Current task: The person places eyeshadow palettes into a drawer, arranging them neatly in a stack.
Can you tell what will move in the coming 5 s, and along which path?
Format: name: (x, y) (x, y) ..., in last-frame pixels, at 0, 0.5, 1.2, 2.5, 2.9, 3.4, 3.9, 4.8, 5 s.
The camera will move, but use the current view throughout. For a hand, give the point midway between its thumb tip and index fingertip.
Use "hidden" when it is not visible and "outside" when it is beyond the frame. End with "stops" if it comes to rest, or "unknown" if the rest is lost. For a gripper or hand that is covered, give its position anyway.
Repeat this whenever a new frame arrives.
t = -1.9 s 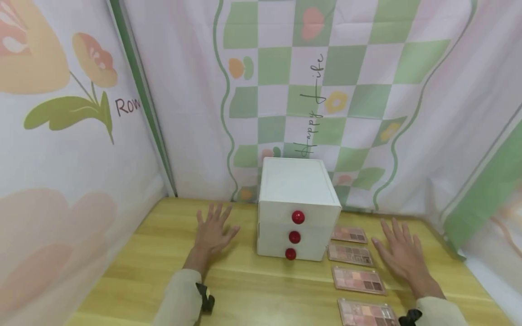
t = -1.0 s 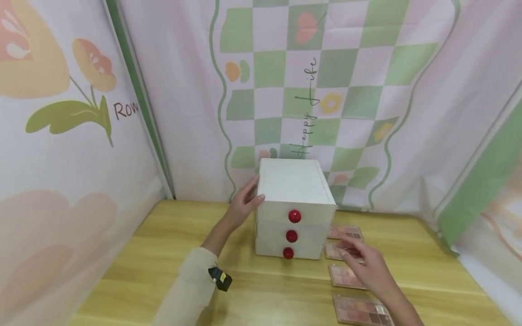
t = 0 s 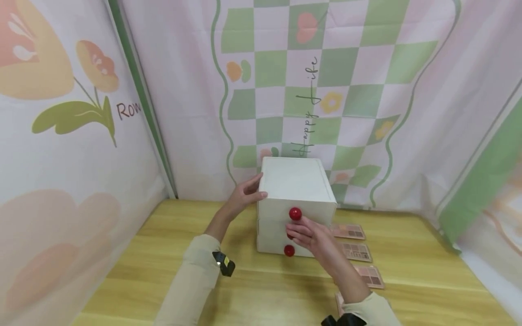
white drawer with red knob: (295, 211) (295, 211) (296, 215) (297, 227) (298, 232) (299, 238) stops
right hand: (308, 218) (302, 211) (303, 219) (302, 247) (303, 259) (304, 270) (305, 274) (372, 262) (378, 241)

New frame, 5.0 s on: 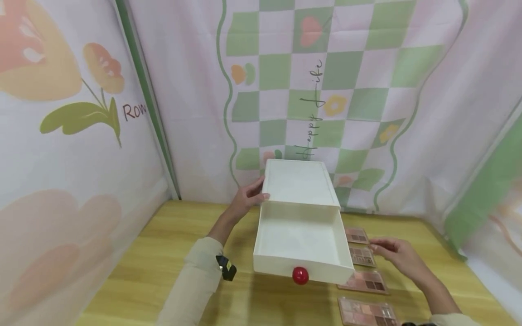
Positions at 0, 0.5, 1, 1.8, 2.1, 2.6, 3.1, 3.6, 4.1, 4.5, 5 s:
pink eyeshadow palette: (355, 235) (355, 235) (353, 232) (353, 233) (354, 233) (355, 229) (357, 221) (362, 212) (365, 205) (369, 204) (352, 207)
right hand: (382, 245) (374, 234) (368, 233) (369, 235) (370, 235) (374, 231) (377, 225) (384, 216) (392, 210) (396, 208) (380, 212)

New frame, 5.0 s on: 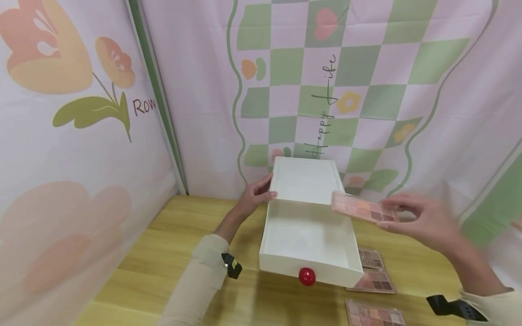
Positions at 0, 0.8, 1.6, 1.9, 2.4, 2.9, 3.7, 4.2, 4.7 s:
pink eyeshadow palette: (365, 209) (320, 221) (294, 238) stops
right hand: (393, 215) (344, 224) (316, 239) (318, 241) (326, 234) (350, 232) (394, 239) (389, 251) (381, 255)

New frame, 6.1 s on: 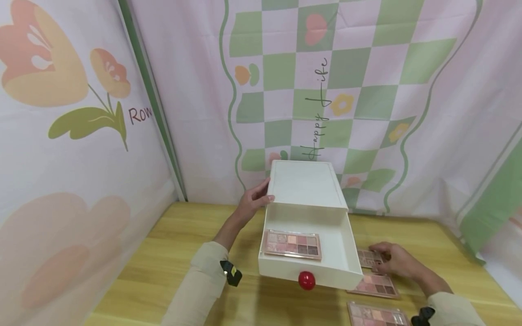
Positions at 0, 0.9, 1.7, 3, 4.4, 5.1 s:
nude eyeshadow palette with lettering: (369, 259) (370, 258) (372, 246) (380, 233) (355, 225) (321, 229)
right hand: (381, 258) (384, 259) (387, 247) (407, 233) (380, 228) (345, 233)

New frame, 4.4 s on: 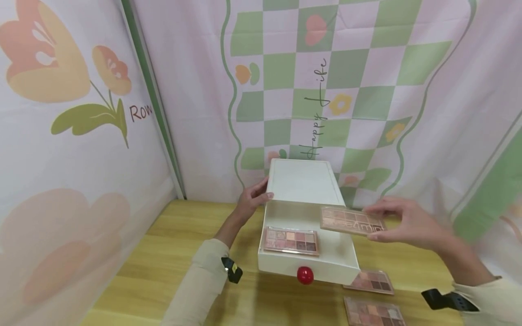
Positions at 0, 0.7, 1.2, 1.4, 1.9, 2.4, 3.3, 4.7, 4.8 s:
nude eyeshadow palette with lettering: (352, 222) (320, 226) (301, 231) (296, 234) (293, 235) stops
right hand: (376, 225) (343, 230) (324, 235) (319, 236) (314, 237) (316, 231) (359, 228) (392, 268) (391, 268)

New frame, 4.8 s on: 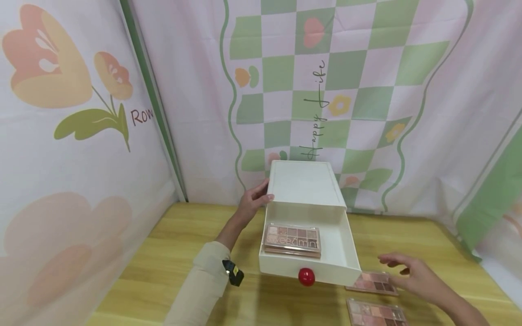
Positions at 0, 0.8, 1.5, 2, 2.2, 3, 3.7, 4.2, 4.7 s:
peach and brown eyeshadow palette: (372, 283) (372, 282) (371, 282) (372, 283) (372, 283) (376, 278) (383, 268) (386, 257) (390, 250)
right hand: (393, 269) (389, 281) (387, 284) (388, 285) (388, 284) (393, 279) (400, 270) (408, 260) (415, 251)

